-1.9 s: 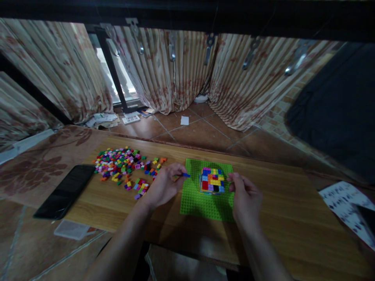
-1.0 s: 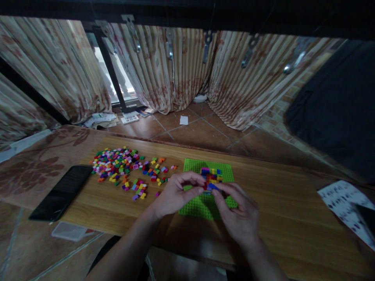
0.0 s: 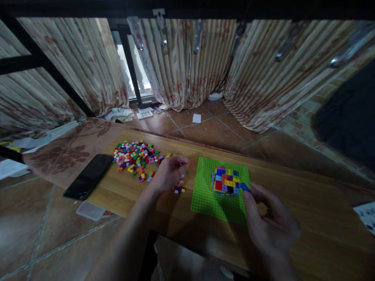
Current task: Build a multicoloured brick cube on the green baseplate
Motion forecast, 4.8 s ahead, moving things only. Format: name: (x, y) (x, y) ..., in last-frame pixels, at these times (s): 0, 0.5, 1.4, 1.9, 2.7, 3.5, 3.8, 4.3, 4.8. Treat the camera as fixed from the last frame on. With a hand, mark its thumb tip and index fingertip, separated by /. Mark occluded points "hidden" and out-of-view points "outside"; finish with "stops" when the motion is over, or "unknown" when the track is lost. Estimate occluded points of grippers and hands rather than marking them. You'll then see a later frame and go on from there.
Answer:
dark blue brick: (244, 187) (186, 206) (179, 197) (181, 196) (183, 196) (183, 196) (183, 196) (183, 196) hidden
orange brick: hidden hidden hidden hidden (191, 171) (188, 172) (186, 172) (202, 184) (221, 191)
left hand: (190, 166)/(191, 167) (181, 179)/(184, 180) (158, 161)/(159, 159) (159, 160)/(162, 159) (190, 173)/(194, 175) (185, 193)/(187, 194) (191, 177)/(190, 175) (203, 184)/(204, 183) (221, 190)/(221, 188)
right hand: (247, 193)/(250, 186) (190, 210)/(183, 206) (184, 200)/(180, 197) (187, 199)/(182, 194) (199, 193)/(196, 185) (197, 193)/(194, 194) (191, 191)/(186, 189) (205, 191)/(204, 181) (220, 196)/(219, 189)

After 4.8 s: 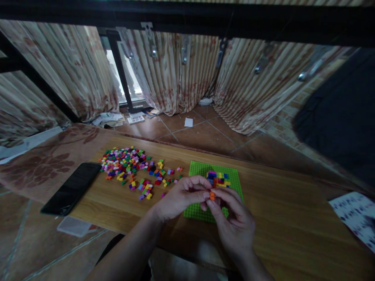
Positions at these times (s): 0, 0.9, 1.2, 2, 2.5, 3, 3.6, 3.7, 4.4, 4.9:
orange brick: (212, 196) (233, 186) (228, 183) (229, 185) (227, 183) (226, 184) (226, 183) (226, 182) hidden hidden
left hand: (212, 195)/(212, 192) (213, 189)/(211, 187) (213, 190)/(212, 188) (212, 189)/(212, 187) (211, 189)/(210, 187) (210, 188)/(209, 186) (209, 187)/(207, 185) (205, 182)/(203, 179) (172, 158)/(173, 159) (176, 161)/(175, 162)
right hand: (212, 201)/(210, 193) (235, 190)/(232, 185) (233, 188)/(228, 185) (236, 185)/(232, 183) (229, 181)/(226, 179) (230, 181)/(227, 180) (227, 182)/(226, 179) (227, 181)/(226, 179) (181, 207)/(177, 203) (179, 204)/(173, 202)

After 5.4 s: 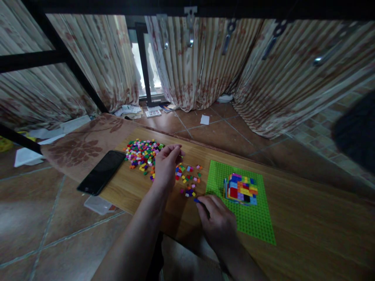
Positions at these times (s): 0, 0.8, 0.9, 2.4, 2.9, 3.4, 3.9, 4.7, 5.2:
left hand: (183, 147)/(182, 149) (135, 146)/(135, 145) (136, 146)/(135, 145) (241, 201)/(248, 190) (242, 204)/(254, 192) (242, 204)/(255, 192) (240, 204)/(253, 192) (217, 182)/(224, 167) (273, 245)/(259, 239)
right hand: (200, 202)/(196, 201) (185, 200)/(184, 193) (174, 198)/(176, 190) (262, 199)/(257, 190) (260, 197)/(260, 187) (259, 192)/(259, 188) (259, 192)/(257, 190) (290, 194)/(285, 196) (224, 204)/(214, 199)

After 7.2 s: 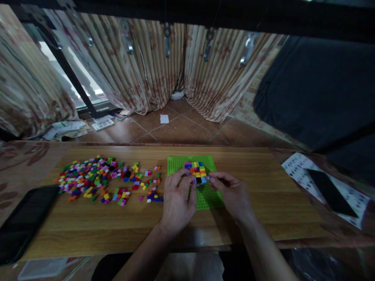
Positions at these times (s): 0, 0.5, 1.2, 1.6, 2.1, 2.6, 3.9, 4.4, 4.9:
small purple brick: hidden hidden hidden hidden hidden hidden (140, 175) (192, 196) (212, 178)
left hand: (192, 184)/(196, 178) (196, 189)/(201, 177) (197, 192)/(203, 177) (190, 184)/(194, 173) (140, 170)/(144, 169) (129, 180)/(136, 182) (145, 175)/(147, 173) (192, 195)/(193, 172) (185, 177)/(185, 173)
right hand: (210, 178)/(210, 176) (205, 177)/(207, 177) (205, 177)/(207, 176) (215, 171)/(212, 174) (220, 169)/(220, 171) (218, 171)/(218, 171) (216, 167)/(217, 170) (192, 201)/(186, 189) (214, 181)/(209, 178)

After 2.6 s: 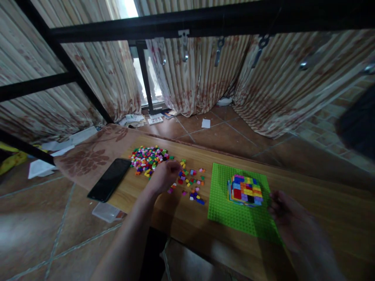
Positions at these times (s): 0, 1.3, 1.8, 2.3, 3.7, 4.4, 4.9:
small purple brick: hidden (191, 170) (251, 211) (273, 201) (264, 199) (261, 199) (259, 198)
left hand: (179, 171)/(183, 175) (195, 172)/(196, 171) (252, 211)/(253, 186) (239, 188)/(240, 183) (251, 208)/(264, 200) (250, 207)/(265, 200) (251, 203)/(261, 196)
right hand: (277, 194)/(275, 195) (280, 190)/(278, 193) (248, 216)/(246, 201) (274, 205)/(268, 200) (266, 200)/(260, 196) (266, 197)/(259, 197) (264, 195)/(256, 196)

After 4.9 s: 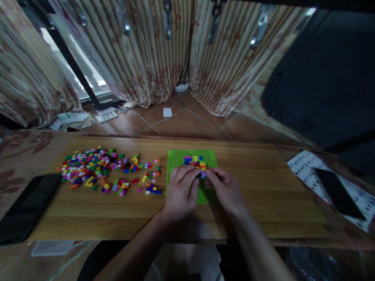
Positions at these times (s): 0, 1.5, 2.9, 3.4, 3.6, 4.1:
left hand: (197, 181)/(203, 172) (166, 165)/(169, 155) (131, 164)/(135, 162) (139, 170)/(145, 169) (144, 170)/(149, 168) (160, 171)/(165, 168)
right hand: (205, 171)/(203, 172) (202, 168)/(201, 167) (208, 168)/(210, 165) (204, 167)/(211, 164) (205, 167)/(211, 163) (191, 185)/(188, 177)

